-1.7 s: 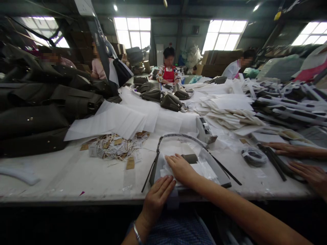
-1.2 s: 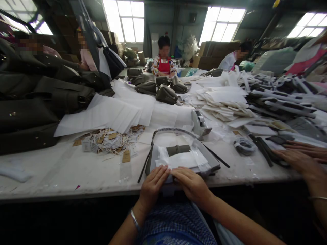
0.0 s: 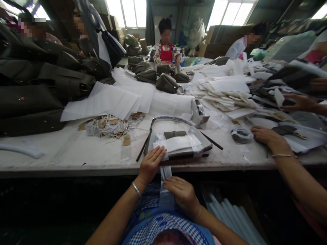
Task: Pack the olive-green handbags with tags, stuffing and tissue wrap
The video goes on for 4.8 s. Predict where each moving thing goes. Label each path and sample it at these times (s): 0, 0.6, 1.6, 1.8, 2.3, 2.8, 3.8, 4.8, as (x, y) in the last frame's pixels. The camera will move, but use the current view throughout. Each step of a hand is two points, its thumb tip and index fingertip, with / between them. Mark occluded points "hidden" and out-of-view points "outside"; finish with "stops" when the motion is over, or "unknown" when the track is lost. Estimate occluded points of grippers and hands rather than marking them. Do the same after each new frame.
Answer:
right hand: (172, 187)/(163, 187) (171, 178)/(161, 178) (166, 178)/(168, 177) (165, 178)/(166, 180) (163, 176)/(166, 177) (159, 175)/(161, 175) (175, 182)/(169, 168) (174, 179)/(165, 179)

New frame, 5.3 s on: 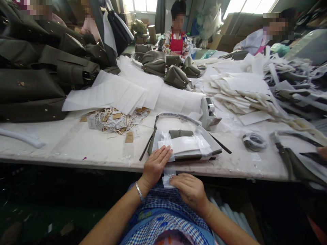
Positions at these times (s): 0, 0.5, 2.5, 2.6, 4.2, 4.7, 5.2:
right hand: (179, 183)/(167, 183) (174, 154)/(168, 156) (215, 106)/(213, 111) (221, 104)/(217, 109) (182, 145)/(181, 153) unknown

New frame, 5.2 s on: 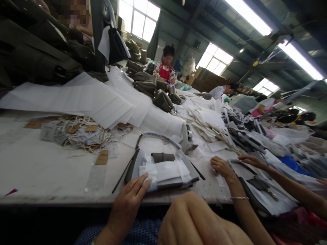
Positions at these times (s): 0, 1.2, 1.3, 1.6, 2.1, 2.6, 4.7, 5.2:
olive-green handbag wrapped in white tissue: (164, 170) (161, 171) (161, 171) (158, 173) (153, 169) (154, 167) hidden (166, 170)
left hand: (140, 191)/(150, 180) (139, 191)/(148, 181) (139, 190)/(148, 178) (143, 192)/(153, 182) (143, 199)/(152, 189) (144, 198)/(153, 187) unknown
right hand: (196, 190)/(198, 196) (151, 178)/(152, 174) (151, 177)/(152, 173) (150, 176)/(152, 172) (151, 170)/(154, 170) (152, 172)/(155, 173) unknown

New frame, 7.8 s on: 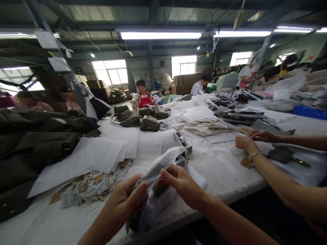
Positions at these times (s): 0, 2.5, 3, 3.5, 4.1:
olive-green handbag wrapped in white tissue: (157, 191) hidden hidden (138, 175) (153, 195)
coiled shoulder strap in white wrap: hidden (148, 121) (147, 105) (148, 118) (151, 164)
right hand: (160, 171)/(151, 176) (148, 123)/(149, 122) (147, 105)/(149, 107) unknown

